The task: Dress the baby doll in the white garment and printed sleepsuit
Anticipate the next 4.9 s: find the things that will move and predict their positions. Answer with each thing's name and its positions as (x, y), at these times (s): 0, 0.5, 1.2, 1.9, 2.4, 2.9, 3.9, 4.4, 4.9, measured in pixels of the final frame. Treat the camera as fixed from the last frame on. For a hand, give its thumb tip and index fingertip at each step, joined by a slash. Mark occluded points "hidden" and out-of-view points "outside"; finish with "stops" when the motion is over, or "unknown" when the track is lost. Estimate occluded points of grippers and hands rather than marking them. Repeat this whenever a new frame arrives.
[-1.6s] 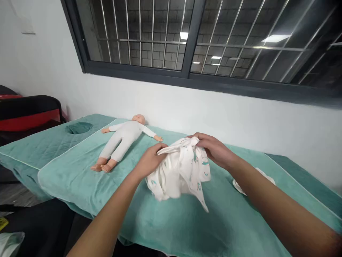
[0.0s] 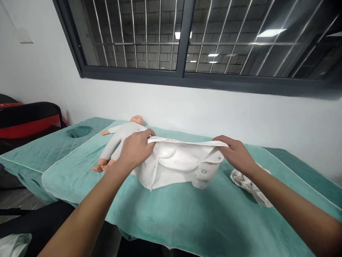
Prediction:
white printed baby shirt: (179, 161) (180, 174) (180, 160) (180, 161) (178, 162) (178, 164) (177, 165) (179, 163) (179, 161)
left hand: (151, 140)/(154, 139) (156, 146)/(156, 145) (174, 150)/(176, 149) (185, 180)/(187, 180) (182, 173)/(184, 173) (144, 147)/(139, 147) (144, 143)/(142, 141) (143, 144)/(144, 143) (142, 146)/(144, 142)
right hand: (219, 145)/(212, 146) (203, 154)/(206, 159) (198, 152)/(199, 150) (218, 165)/(215, 169) (223, 152)/(223, 152) (218, 151)/(220, 151) (224, 154)/(222, 148) (220, 155)/(221, 149) (198, 149)/(195, 146)

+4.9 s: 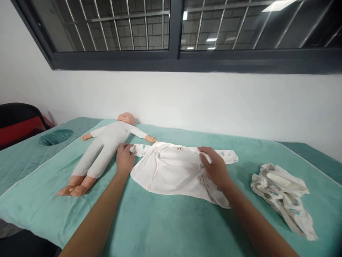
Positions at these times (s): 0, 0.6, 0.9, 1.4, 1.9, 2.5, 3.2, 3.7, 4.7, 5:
left hand: (130, 152)/(134, 146) (155, 184)/(151, 180) (151, 185)/(152, 189) (151, 194)/(156, 194) (152, 194)/(157, 195) (157, 198)/(163, 198) (154, 203)/(161, 203) (155, 200)/(161, 202) stops
right hand: (202, 155)/(198, 150) (162, 156)/(159, 153) (162, 154)/(159, 152) (159, 156)/(159, 150) (156, 204)/(151, 186) (217, 206)/(204, 199) (226, 212)/(218, 210) (200, 170)/(202, 172) (227, 171)/(225, 166) (183, 171)/(184, 160)

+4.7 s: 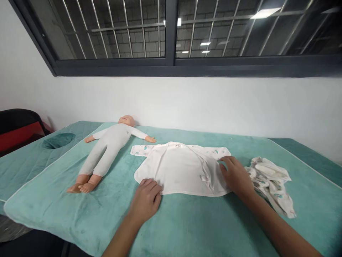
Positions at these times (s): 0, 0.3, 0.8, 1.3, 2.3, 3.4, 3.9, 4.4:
white printed baby shirt: (179, 169) (176, 169) (176, 171) (179, 171) (185, 169) (185, 169) (189, 168) (182, 167)
baby doll: (113, 141) (113, 141) (113, 141) (113, 141) (115, 143) (182, 169) (184, 167) (191, 166)
left hand: (157, 192)/(162, 194) (158, 191)/(162, 194) (158, 190)/(162, 193) (155, 188)/(161, 189) (100, 139)/(109, 144) (161, 173)/(163, 167) (159, 162)/(161, 157) (147, 150)/(147, 152)
right hand: (221, 164)/(219, 161) (182, 167)/(183, 158) (173, 156)/(173, 149) (160, 160)/(158, 154) (122, 123)/(121, 128) (184, 138)/(189, 132) (156, 151)/(156, 149) (167, 147)/(163, 144)

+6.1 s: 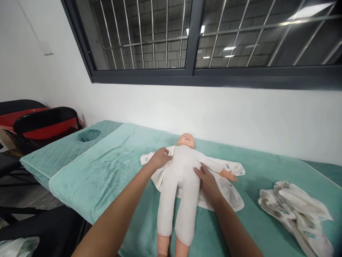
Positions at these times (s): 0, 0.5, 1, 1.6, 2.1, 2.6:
baby doll: (182, 173) (182, 176) (179, 177) (174, 174) (171, 173) (180, 177)
left hand: (172, 156)/(169, 152) (191, 156)/(198, 155) (204, 168)/(204, 157) (200, 153)/(208, 154) (197, 156)/(201, 156) (202, 155)/(206, 156)
right hand: (196, 169)/(198, 162) (195, 169)/(196, 160) (195, 172)/(195, 159) (214, 168)/(215, 167) (236, 161)/(236, 169) (210, 177)/(204, 161)

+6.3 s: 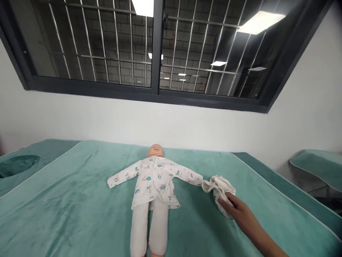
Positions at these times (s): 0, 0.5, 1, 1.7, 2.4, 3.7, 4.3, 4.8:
white printed baby pants: (220, 191) (202, 202) (153, 256) (177, 218) (168, 230) outside outside outside
right hand: (218, 198)/(219, 203) (212, 203)/(205, 198) (167, 222)/(166, 220) (177, 163)/(177, 168) (169, 173)/(160, 174) (184, 208)/(165, 207) unknown

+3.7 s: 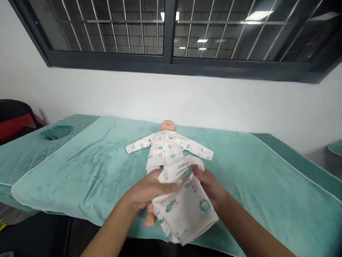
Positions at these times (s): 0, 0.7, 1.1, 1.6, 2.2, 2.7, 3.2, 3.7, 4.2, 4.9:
white printed baby pants: (183, 200) (157, 229) (173, 222) (165, 200) (167, 199) (166, 192) (159, 193) (158, 190) (154, 191) (156, 189)
left hand: (176, 182)/(180, 174) (157, 210)/(165, 202) (167, 213)/(172, 205) (166, 169)/(171, 166) (161, 169)/(169, 165) (148, 165)/(147, 166) (160, 157)/(157, 152) (155, 164)/(156, 160) (155, 160)/(158, 162) (156, 172)/(160, 168)

